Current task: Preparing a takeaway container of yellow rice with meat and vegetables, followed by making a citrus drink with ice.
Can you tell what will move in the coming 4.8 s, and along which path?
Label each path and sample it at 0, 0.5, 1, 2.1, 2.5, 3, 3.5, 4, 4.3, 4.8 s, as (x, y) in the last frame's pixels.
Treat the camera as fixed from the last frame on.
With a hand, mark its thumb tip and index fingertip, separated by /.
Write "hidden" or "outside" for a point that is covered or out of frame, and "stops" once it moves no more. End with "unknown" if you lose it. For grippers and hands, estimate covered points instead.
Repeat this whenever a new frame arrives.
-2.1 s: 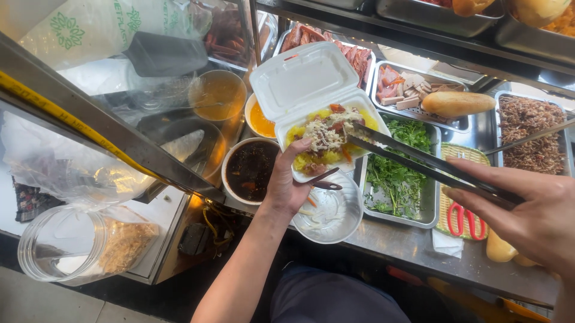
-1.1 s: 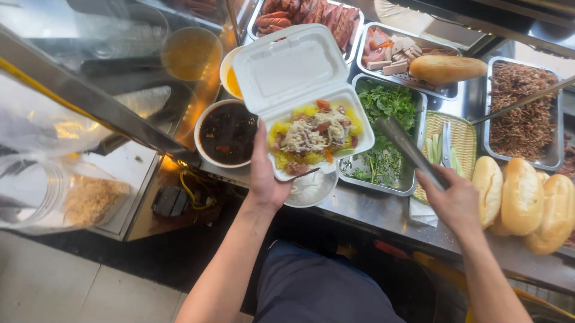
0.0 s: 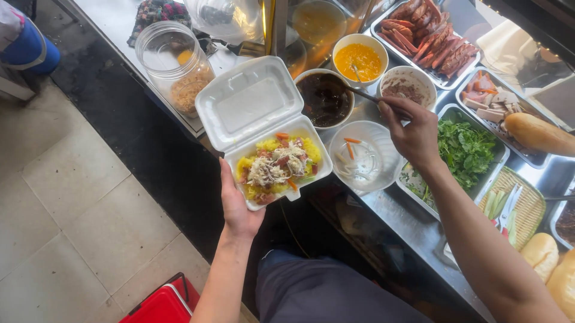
white foam takeaway box: (265, 133) (265, 137) (285, 139) (265, 141) (270, 140) (260, 141) (215, 137) (77, 153) (58, 124) (60, 86)
long-handled sauce ladle: (364, 95) (388, 85) (410, 117) (413, 131) (415, 137) (365, 114) (347, 127) (344, 127) (342, 127) (340, 126)
left hand: (218, 155)/(252, 142) (225, 164)/(257, 145) (254, 169)/(276, 146) (235, 177)/(268, 143) (235, 176)/(272, 145) (210, 165)/(248, 150) (160, 175)/(206, 151) (23, 200)/(65, 164) (4, 162)/(55, 135) (10, 113)/(65, 94)
right hand: (379, 105)/(378, 98) (425, 85)/(419, 83) (504, 110)/(487, 116) unknown

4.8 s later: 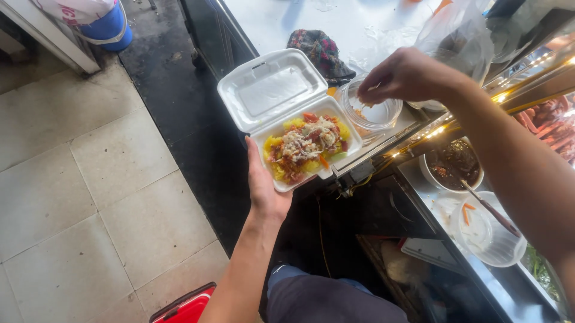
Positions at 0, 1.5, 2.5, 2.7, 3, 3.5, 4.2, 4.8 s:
white foam takeaway box: (289, 119) (311, 117) (398, 183) (517, 252) outside outside outside outside
metal tongs: (569, 286) (569, 286) (569, 286) (569, 286) (574, 285) outside outside outside
left hand: (246, 138)/(278, 123) (264, 134)/(301, 124) (332, 187)/(371, 185) (447, 225)/(481, 242) outside outside outside outside
right hand: (366, 102)/(356, 94) (373, 96)/(366, 87) (483, 128)/(468, 124) (533, 234)/(523, 229) outside outside outside outside

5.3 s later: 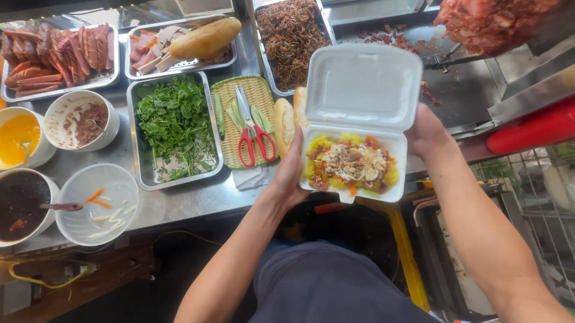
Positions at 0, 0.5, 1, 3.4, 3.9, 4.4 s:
white foam takeaway box: (359, 126) (336, 135) (312, 137) hidden hidden (247, 110)
metal tongs: (421, 103) (400, 105) stops
left hand: (296, 118)/(340, 133) (261, 125)/(307, 120) (264, 121)/(313, 116) unknown
right hand: (400, 109)/(394, 108) (358, 112)/(338, 123) (315, 128)/(313, 96) unknown

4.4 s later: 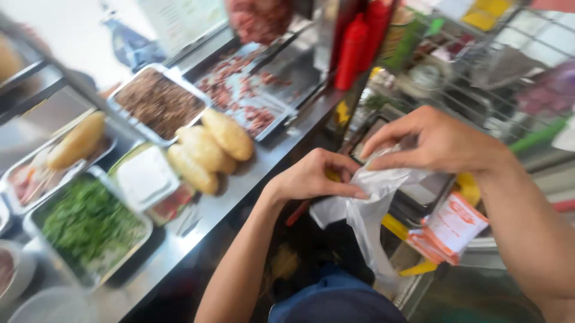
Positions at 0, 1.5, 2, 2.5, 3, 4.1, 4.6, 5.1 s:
white foam takeaway box: (146, 177) (146, 177) (143, 176) (151, 169) (128, 248) hidden hidden hidden
clear plastic bag: (368, 206) (141, 229) (96, 248) (79, 246) (46, 238) hidden hidden hidden
left hand: (362, 196)/(365, 172) (95, 232)/(81, 243) (67, 269)/(64, 283) (48, 271)/(66, 274) (44, 265)/(61, 257) unknown
right hand: (374, 168)/(361, 157) (145, 210)/(116, 167) (134, 174)/(158, 162) (146, 166)/(165, 155) (133, 237)/(131, 242) outside outside outside

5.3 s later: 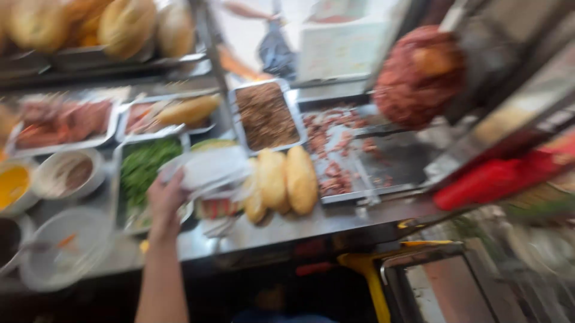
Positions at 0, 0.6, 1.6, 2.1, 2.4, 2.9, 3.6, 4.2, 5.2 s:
white foam takeaway box: (216, 170) (192, 183) (185, 184) hidden hidden hidden hidden hidden hidden
clear plastic bag: (208, 173) (194, 188) (181, 186) hidden hidden hidden hidden hidden hidden
left hand: (177, 178)/(173, 177) (161, 174)/(172, 176) (122, 188)/(124, 175) outside outside outside outside outside outside
right hand: (477, 52)/(488, 44) (203, 190)/(200, 175) (214, 170)/(216, 163) outside outside outside outside outside outside

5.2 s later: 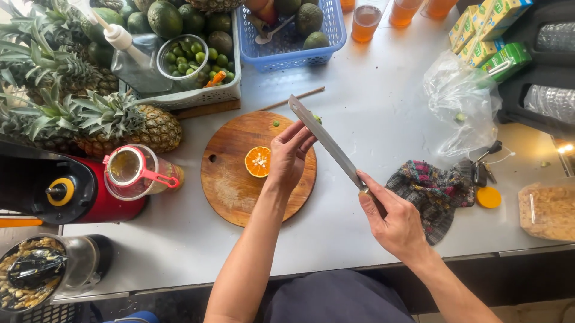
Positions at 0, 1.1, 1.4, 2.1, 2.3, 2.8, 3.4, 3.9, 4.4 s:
large wooden-handled knife: (337, 153) (333, 141) (331, 144) (335, 137) (328, 139) (325, 152) (323, 146) (330, 146) (339, 140)
small green lime: (307, 125) (300, 140) (279, 143) (235, 150) stops
small green lime: hidden hidden hidden (235, 70) (288, 110) (300, 117) (303, 119) (255, 133) (260, 146)
left hand: (310, 128)/(306, 115) (297, 145)/(289, 131) (235, 143)/(228, 139) (236, 71)/(234, 59) (293, 115)/(289, 103) (298, 124)/(294, 115) (302, 125)/(299, 116) (263, 133)/(259, 127) (217, 54)/(223, 51)
right hand: (360, 193)/(356, 171) (352, 176)/(348, 162) (351, 180)/(348, 165) (355, 180)/(351, 164) (353, 184)/(351, 166) (355, 198)/(351, 177) (356, 193)/(350, 174) (355, 187)/(351, 171) (361, 184)/(356, 166)

